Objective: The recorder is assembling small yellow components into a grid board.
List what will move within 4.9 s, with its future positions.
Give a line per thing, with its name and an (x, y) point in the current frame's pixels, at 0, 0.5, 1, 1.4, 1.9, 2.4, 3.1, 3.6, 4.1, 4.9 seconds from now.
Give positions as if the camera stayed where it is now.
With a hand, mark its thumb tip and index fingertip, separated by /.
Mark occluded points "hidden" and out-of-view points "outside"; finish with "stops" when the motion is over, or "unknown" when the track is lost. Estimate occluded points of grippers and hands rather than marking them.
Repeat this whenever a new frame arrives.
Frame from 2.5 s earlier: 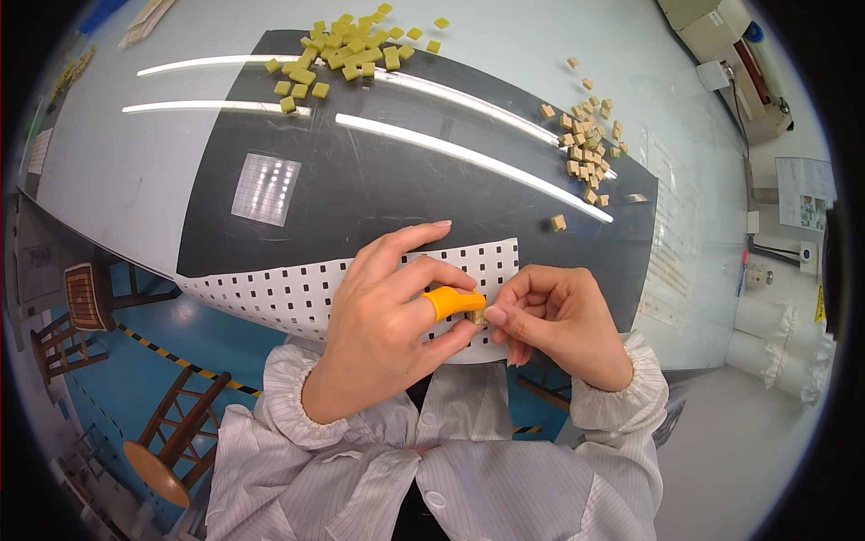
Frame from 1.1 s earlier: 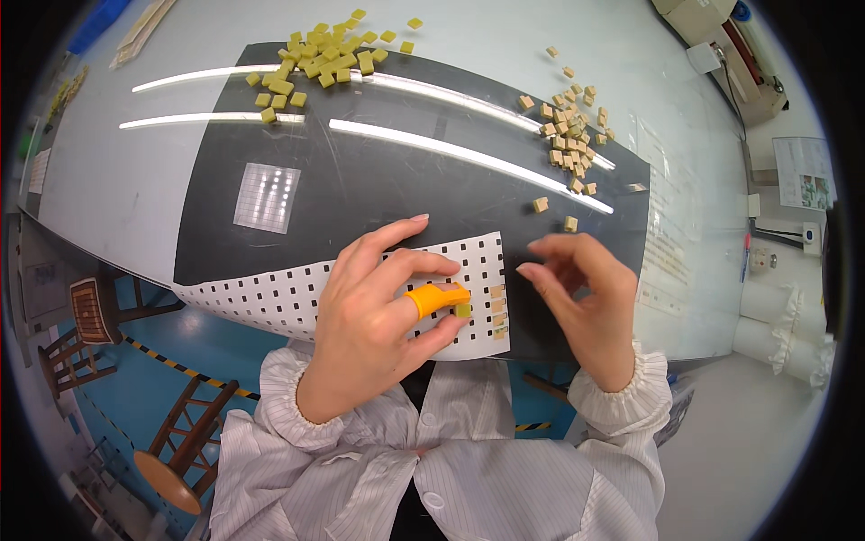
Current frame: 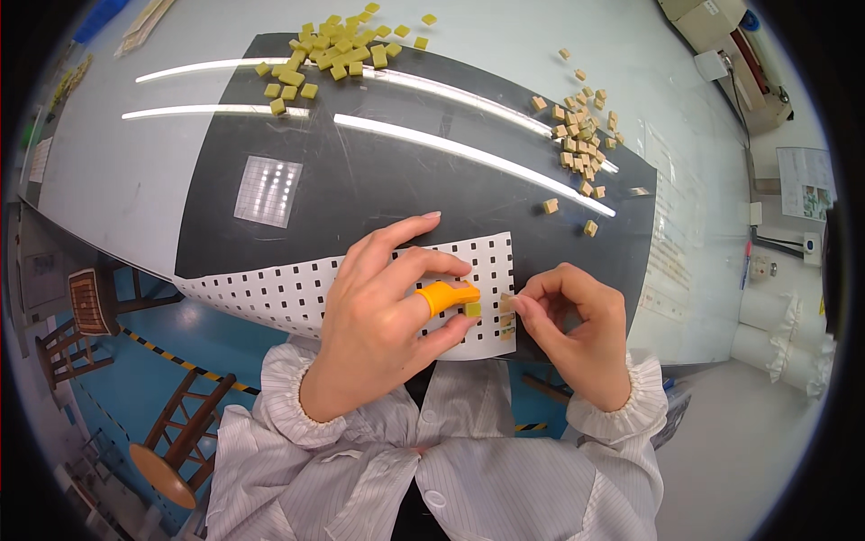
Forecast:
right hand: (515, 304)/(526, 303) (482, 309)/(491, 316) (483, 307)/(489, 315) (479, 311)/(490, 315) (478, 310)/(489, 309) (485, 319)/(489, 301) (520, 308)/(524, 299) (516, 311)/(523, 301) (512, 314)/(521, 312) (485, 305)/(493, 313)

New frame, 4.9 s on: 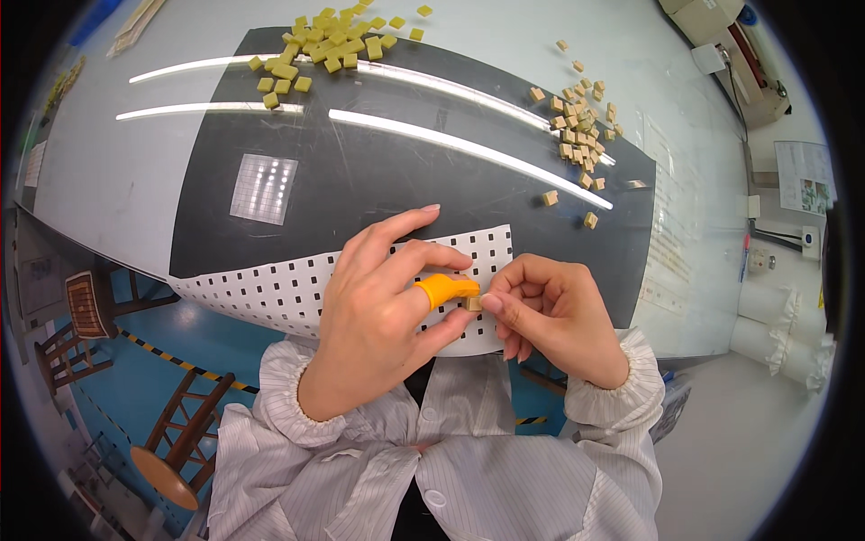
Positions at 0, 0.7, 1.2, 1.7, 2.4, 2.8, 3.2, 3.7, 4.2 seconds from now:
small yellow cube: (474, 303) (469, 302) (476, 297) (586, 203) stops
handful of yellow cubes: hidden hidden hidden hidden hidden (406, 40) (390, 42) (386, 38) (384, 52)
left hand: (453, 309)/(448, 292) (456, 307)/(454, 291) (454, 308)/(454, 287) (452, 307)/(457, 285) (465, 308)/(465, 287) stops
right hand: (483, 300)/(492, 307) (472, 302)/(487, 304) (479, 302)/(496, 297) (556, 275)/(562, 259) (441, 84)/(432, 61) (412, 44)/(412, 34) (395, 39)/(400, 33) (393, 36)/(401, 31) (393, 54)/(398, 45)

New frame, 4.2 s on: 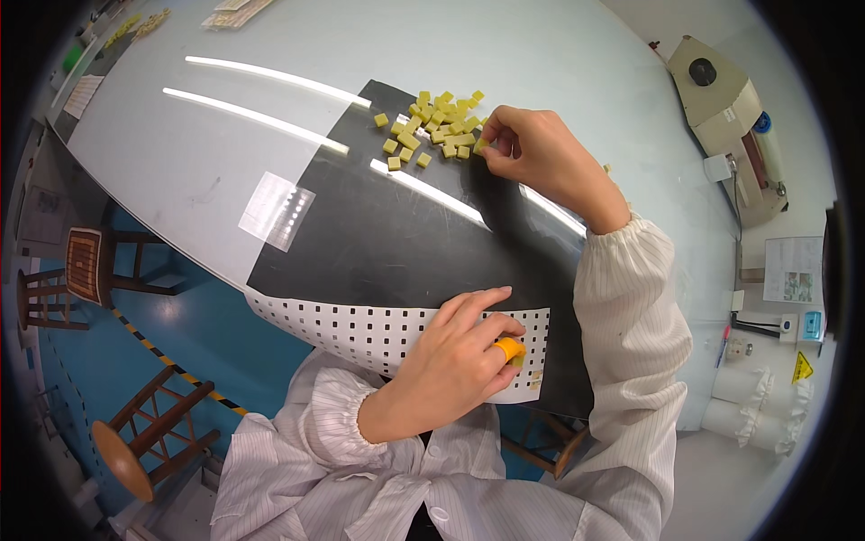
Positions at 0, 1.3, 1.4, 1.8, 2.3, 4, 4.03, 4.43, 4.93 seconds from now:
right hand: (490, 151)/(493, 143) (529, 376)/(536, 354) (545, 376)/(552, 357) (534, 381)/(541, 371) (535, 388)/(544, 385) (524, 359)/(536, 359) (529, 355)/(540, 355) (521, 374)/(531, 363) (530, 358)/(541, 352)

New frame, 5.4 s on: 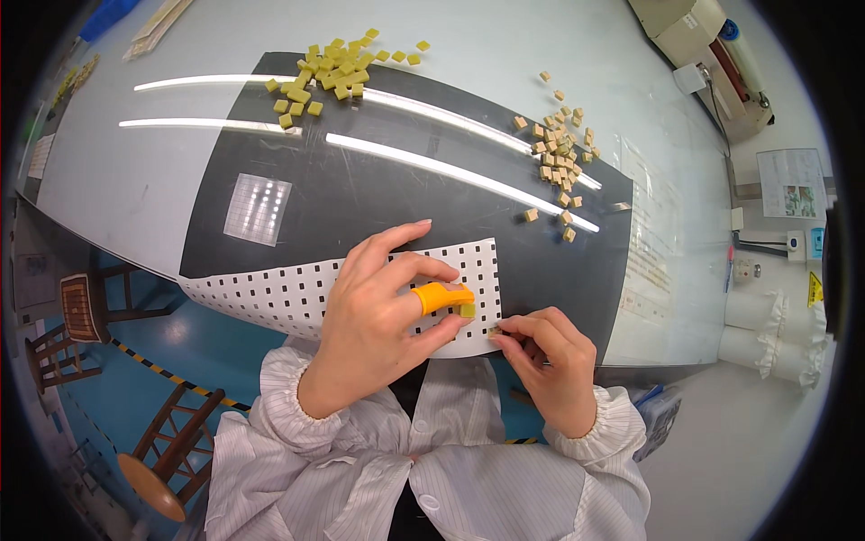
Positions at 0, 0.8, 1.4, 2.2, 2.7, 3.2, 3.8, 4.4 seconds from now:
white perforated sticker sheet: (335, 295) (335, 295) (335, 295) (335, 295) (335, 295) (335, 295) (332, 294) (430, 343)
small yellow cube: hidden hidden hidden hidden (462, 308) (463, 302) (433, 285) (306, 229)
pile of tan-labelled cubes: (558, 147) (558, 147) (558, 147) (558, 147) (558, 147) (559, 159) (574, 124) (566, 139)
left hand: (451, 318)/(447, 297) (449, 320)/(449, 299) (449, 320)/(447, 300) (452, 318)/(449, 300) (441, 312)/(448, 294) (445, 303)/(444, 284) (415, 280)/(421, 253) (309, 229)/(298, 204)
right hand: (498, 341)/(503, 330) (489, 310)/(491, 315) (479, 307)/(481, 314) (476, 304)/(496, 305) (505, 256)/(507, 262) (573, 158)/(583, 131) (503, 154)/(492, 112) (539, 341)/(534, 323)

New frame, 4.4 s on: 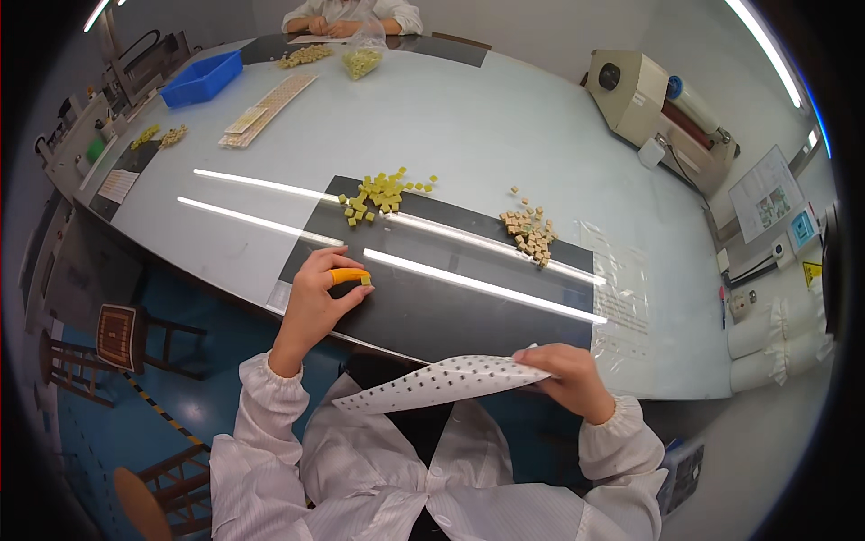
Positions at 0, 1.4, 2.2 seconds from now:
white perforated sticker sheet: (443, 383) (624, 221) (616, 208)
small yellow cube: (366, 281) (339, 245) (339, 245)
left hand: (364, 290)/(359, 274) (263, 224)/(258, 210) (241, 143)/(245, 135)
right hand: (528, 378)/(517, 357) (624, 249)/(628, 243) (641, 231)/(641, 228)

